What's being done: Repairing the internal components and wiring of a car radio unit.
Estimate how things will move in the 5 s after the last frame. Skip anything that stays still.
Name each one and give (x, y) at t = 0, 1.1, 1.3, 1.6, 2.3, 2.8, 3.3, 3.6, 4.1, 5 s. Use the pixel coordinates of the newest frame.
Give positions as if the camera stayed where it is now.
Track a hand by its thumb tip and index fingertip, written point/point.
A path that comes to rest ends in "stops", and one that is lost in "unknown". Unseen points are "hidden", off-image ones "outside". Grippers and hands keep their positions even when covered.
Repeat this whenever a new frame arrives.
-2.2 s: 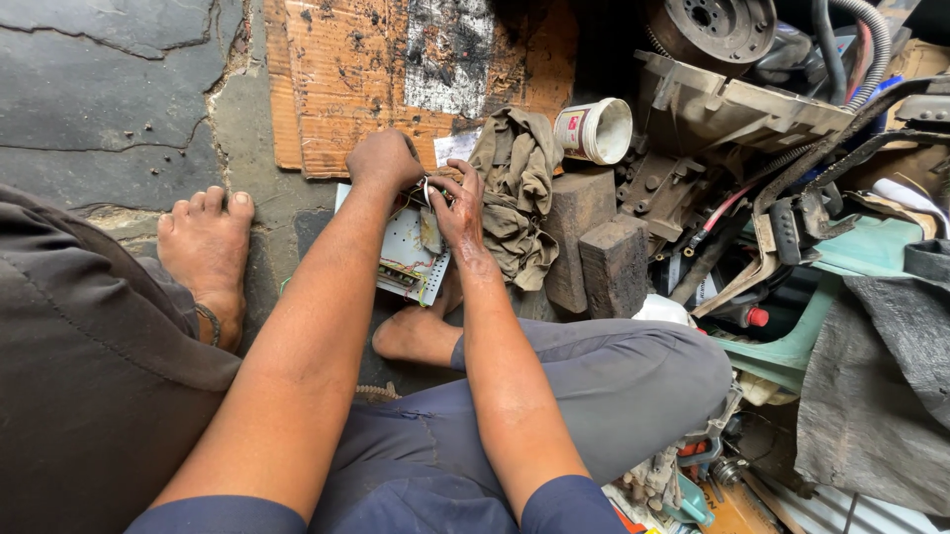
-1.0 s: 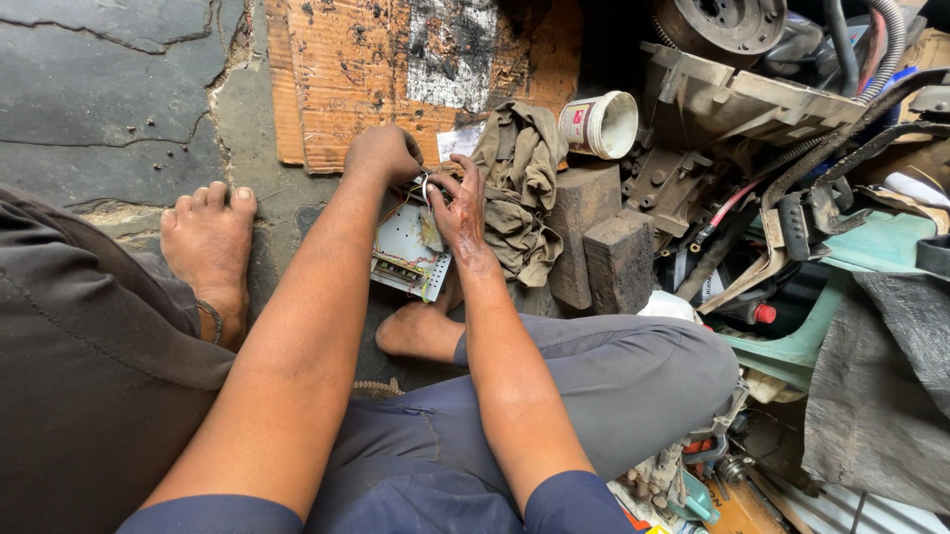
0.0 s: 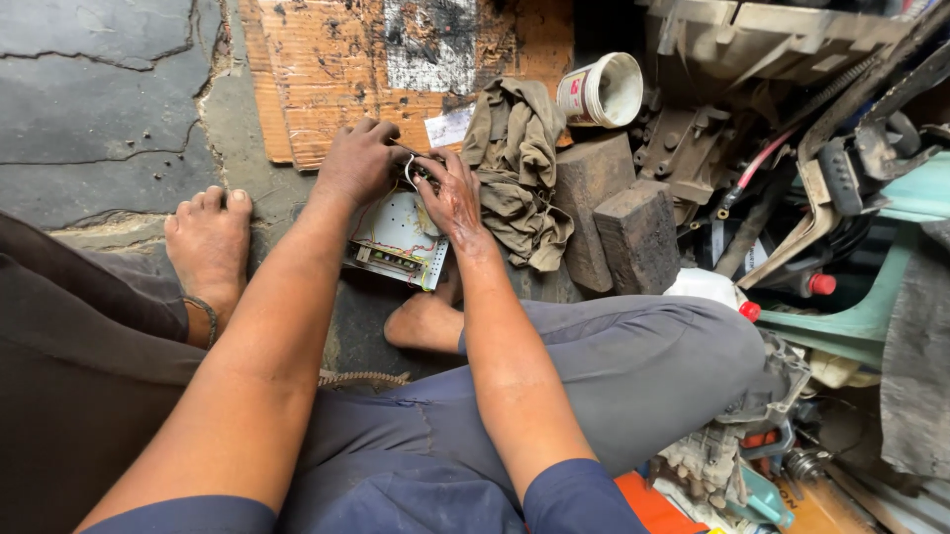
open car radio unit with black faceplate: (398, 233) (399, 234) (397, 233) (399, 228) (396, 219) (403, 211) (405, 205) stops
left hand: (396, 170)/(406, 157) (399, 169)/(401, 159) (399, 170)/(400, 159) (403, 176)/(404, 154) (376, 115)/(363, 99) (371, 132)/(350, 131) (367, 136)/(341, 139) (378, 136)/(352, 134) (384, 133)/(363, 128) (372, 123)/(360, 123)
right hand: (417, 180)/(418, 159) (410, 182)/(414, 154) (410, 182)/(415, 155) (423, 169)/(425, 155) (636, 124)/(619, 94) (784, 147)/(744, 88) (484, 186)/(480, 183) (459, 169)/(469, 164) (466, 169)/(467, 165) (471, 180)/(466, 164)

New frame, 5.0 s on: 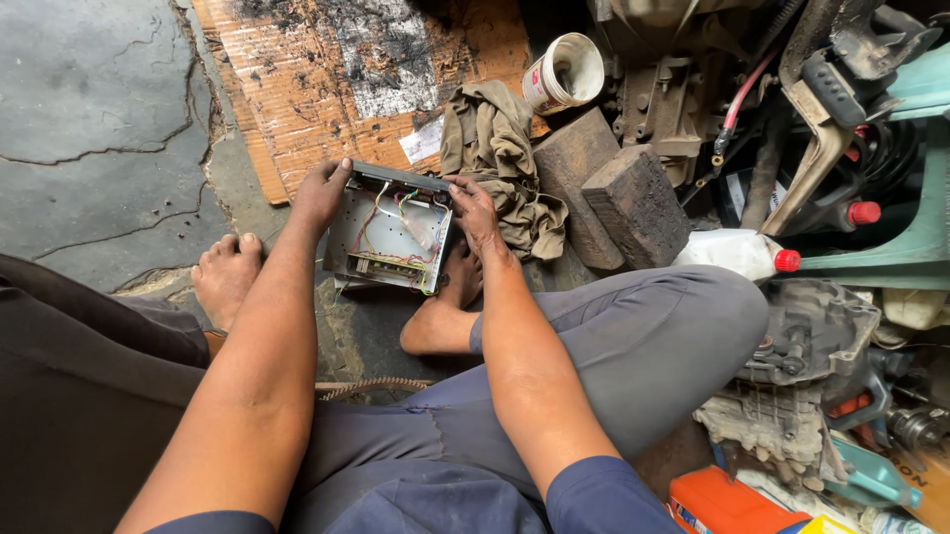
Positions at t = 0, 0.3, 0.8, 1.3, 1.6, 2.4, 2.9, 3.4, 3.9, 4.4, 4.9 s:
open car radio unit with black faceplate: (393, 227) (391, 229) (395, 232) (398, 233) (394, 231) (397, 232) (391, 235) (395, 231) (386, 212) (362, 447) (361, 435)
left hand: (348, 161)/(343, 164) (352, 162)/(347, 164) (356, 164)/(350, 165) (360, 167)/(351, 166) (360, 170)/(351, 166) (353, 163)/(358, 169) (352, 169)/(354, 174) (360, 166)/(348, 168) (303, 101)/(342, 116) (271, 318)/(311, 288) (264, 309)/(316, 291)
right hand: (452, 191)/(445, 177) (450, 194)/(445, 186) (448, 199)/(445, 189) (449, 197)/(444, 187) (451, 200)/(445, 189) (446, 203)/(446, 193) (446, 197)/(441, 191) (468, 191)/(447, 187) (480, 152)/(470, 107) (455, 459)/(438, 382) (465, 412)/(455, 376)

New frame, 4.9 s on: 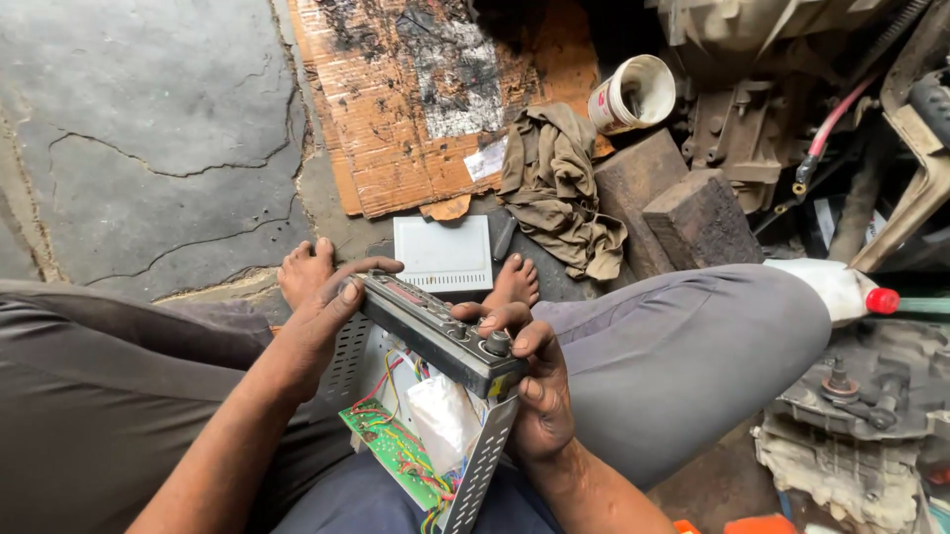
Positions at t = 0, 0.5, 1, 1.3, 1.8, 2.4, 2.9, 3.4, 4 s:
open car radio unit with black faceplate: (425, 400) (419, 388) (425, 384) (430, 381) (425, 388) (422, 384) (419, 386) (419, 390) (420, 398)
left hand: (354, 280)/(397, 273) (356, 293)/(386, 271) (370, 311)/(385, 258) (390, 332)/(387, 256) (350, 276)/(374, 265) (341, 272)/(386, 280) (369, 274)/(402, 278) (371, 252)/(361, 238) (367, 281)/(403, 284)
right hand: (521, 388)/(514, 355) (525, 387)/(515, 354) (536, 370)/(531, 350) (549, 360)/(545, 350) (542, 340)/(537, 316) (534, 319)/(521, 312) (523, 338)/(501, 285) (497, 374)/(482, 309) (521, 367)/(479, 319)

